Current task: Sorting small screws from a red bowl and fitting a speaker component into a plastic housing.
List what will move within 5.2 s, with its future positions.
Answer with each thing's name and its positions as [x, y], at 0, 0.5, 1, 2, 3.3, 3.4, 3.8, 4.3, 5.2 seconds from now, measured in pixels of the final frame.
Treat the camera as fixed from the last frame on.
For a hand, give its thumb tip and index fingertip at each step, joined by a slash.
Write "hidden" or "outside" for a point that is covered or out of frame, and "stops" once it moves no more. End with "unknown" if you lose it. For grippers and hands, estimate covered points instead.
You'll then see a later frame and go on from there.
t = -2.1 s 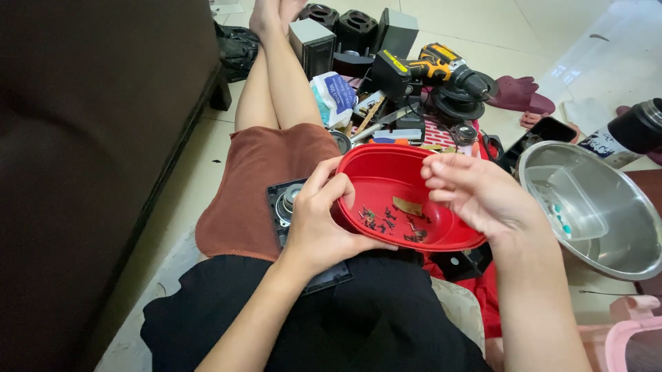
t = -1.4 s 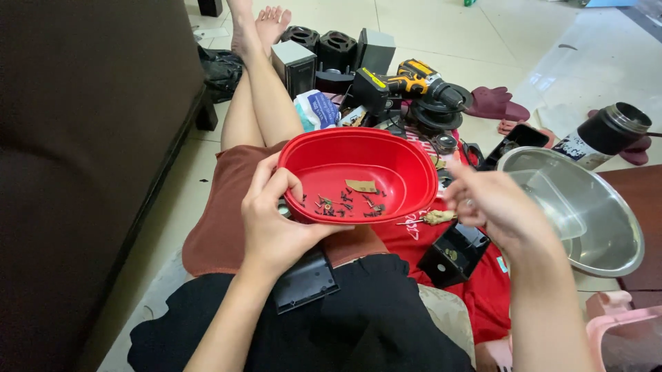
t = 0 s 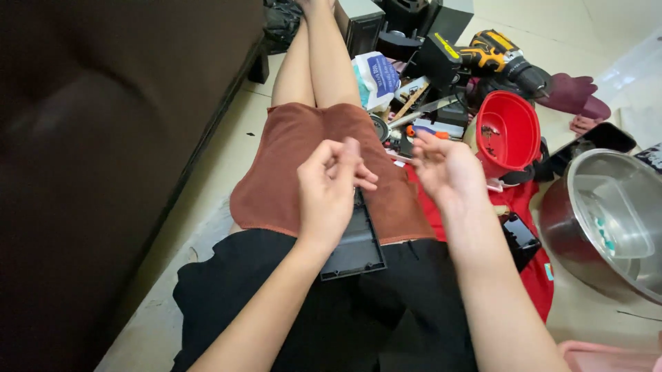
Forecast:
small metal screws: hidden [322, 187] [371, 217] hidden [368, 216] hidden hidden hidden hidden
left hand: [352, 146]/[361, 163] [310, 152]/[339, 145] [382, 182]/[404, 190] [393, 195]/[401, 186] [383, 179]/[395, 184] [384, 181]/[396, 186] [381, 183]/[398, 186] [383, 187]/[400, 196] [377, 184]/[389, 205]
right hand: [424, 145]/[420, 132] [335, 178]/[303, 159] [398, 183]/[384, 165] [385, 182]/[377, 167] [386, 185]/[385, 192] [385, 187]/[386, 191] [381, 193]/[383, 194] [391, 202]/[397, 198] [403, 185]/[402, 184]

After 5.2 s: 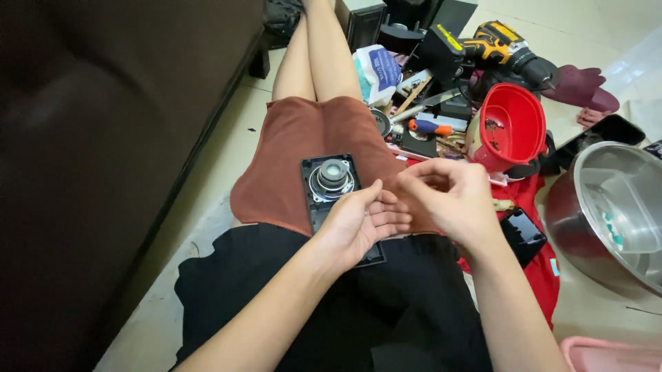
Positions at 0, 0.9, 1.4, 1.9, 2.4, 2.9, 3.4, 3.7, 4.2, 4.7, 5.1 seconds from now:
left hand: [378, 179]/[390, 201] [306, 152]/[306, 173] [309, 157]/[307, 177] [309, 158]/[308, 180] [309, 158]/[309, 178] [311, 158]/[310, 178] [308, 159]/[307, 180] stops
right hand: [404, 179]/[404, 178] [363, 170]/[361, 165] [350, 157]/[348, 151] [348, 158]/[349, 157] [352, 160]/[353, 160] [350, 157]/[352, 160] [347, 159]/[354, 162] [348, 157]/[351, 157] [351, 159]/[355, 158] [341, 155]/[346, 157] [339, 158]/[343, 161]

